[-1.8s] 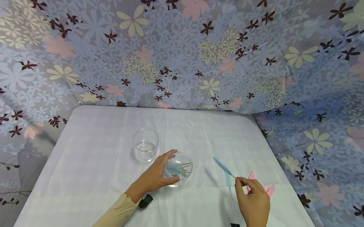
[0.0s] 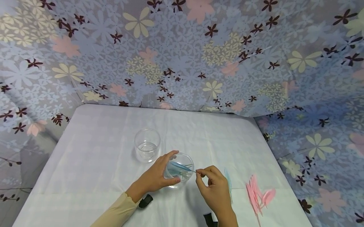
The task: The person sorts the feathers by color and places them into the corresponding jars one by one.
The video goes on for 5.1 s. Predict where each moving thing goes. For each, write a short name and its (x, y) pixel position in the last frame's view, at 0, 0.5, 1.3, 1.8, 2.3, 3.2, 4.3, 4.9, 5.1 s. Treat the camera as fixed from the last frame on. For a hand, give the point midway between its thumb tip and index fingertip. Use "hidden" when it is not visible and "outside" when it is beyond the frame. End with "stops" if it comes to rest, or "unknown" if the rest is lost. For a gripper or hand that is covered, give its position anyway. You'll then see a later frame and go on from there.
blue feather: (183, 167) (177, 167) (174, 169) (174, 170) (174, 170) hidden hidden hidden hidden
right hand: (201, 172) (194, 170) (184, 167) (183, 169) (182, 170) (247, 177) (237, 198) stops

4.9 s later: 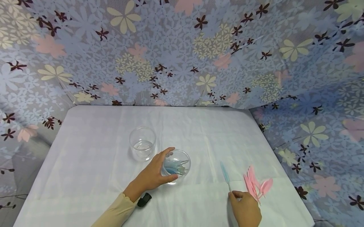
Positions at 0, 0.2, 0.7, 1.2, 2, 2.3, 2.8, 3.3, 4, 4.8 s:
pale blue feather: (226, 176) (224, 176) (220, 170) (211, 161) (198, 159) (191, 163) (177, 162) (173, 164) (171, 166) (170, 167)
right hand: (235, 193) (236, 192) (237, 180) (230, 173) (220, 169) (213, 170) (198, 167) (190, 164) (183, 166) (181, 163)

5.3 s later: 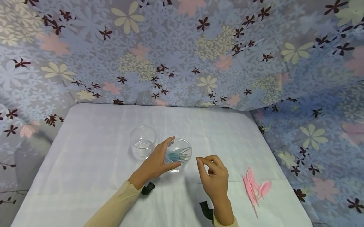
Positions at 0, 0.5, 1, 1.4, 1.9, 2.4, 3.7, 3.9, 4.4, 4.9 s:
clear glass jar for blue feathers: (178, 155) (182, 140) stops
clear glass jar for pink feathers: (143, 143) (143, 143) (143, 143) (143, 143) (143, 143) (144, 142) (169, 167) (170, 168) stops
broad pink feather: hidden hidden hidden hidden hidden hidden (250, 191) (250, 191) (250, 189) (249, 183)
left hand: (182, 149) (187, 134) (188, 133) (187, 133) (163, 133) (149, 137) (174, 164) (175, 165) stops
right hand: (201, 159) (205, 165) (202, 169) (202, 169) (201, 169) (233, 178) (260, 206) (260, 206) (264, 204) (264, 196)

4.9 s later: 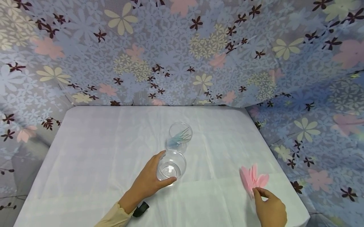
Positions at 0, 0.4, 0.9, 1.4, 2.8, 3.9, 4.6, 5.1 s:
broad pink feather: (246, 178) (237, 167) (208, 153) (184, 162) (167, 168) (167, 171) stops
right hand: (261, 189) (251, 176) (224, 159) (201, 162) (175, 166) (174, 165) (242, 173) (250, 195)

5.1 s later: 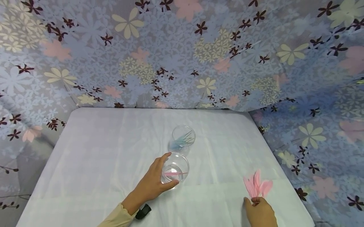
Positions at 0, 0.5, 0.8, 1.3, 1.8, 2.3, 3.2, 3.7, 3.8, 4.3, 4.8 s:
slender pink feather: (250, 189) (249, 189) (249, 189) (249, 188) (246, 179) (210, 163) (175, 168) (170, 169) (170, 169) (168, 169) (169, 172)
right hand: (253, 200) (259, 202) (259, 204) (264, 204) (261, 186) (229, 168) (191, 167) (183, 167) (182, 167) (179, 168) (179, 168)

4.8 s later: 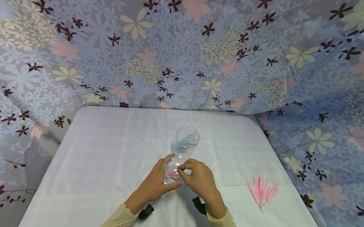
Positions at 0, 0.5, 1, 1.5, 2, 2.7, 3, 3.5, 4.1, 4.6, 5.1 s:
thin pink feather: (253, 194) (253, 194) (253, 194) (253, 194) (255, 193) (258, 188) (258, 185) (243, 169) (214, 158) (189, 164) (173, 169)
right hand: (183, 169) (218, 165) (257, 184) (268, 200) (263, 202) (266, 200) (265, 194) (252, 175) (226, 161) (201, 164) (183, 169)

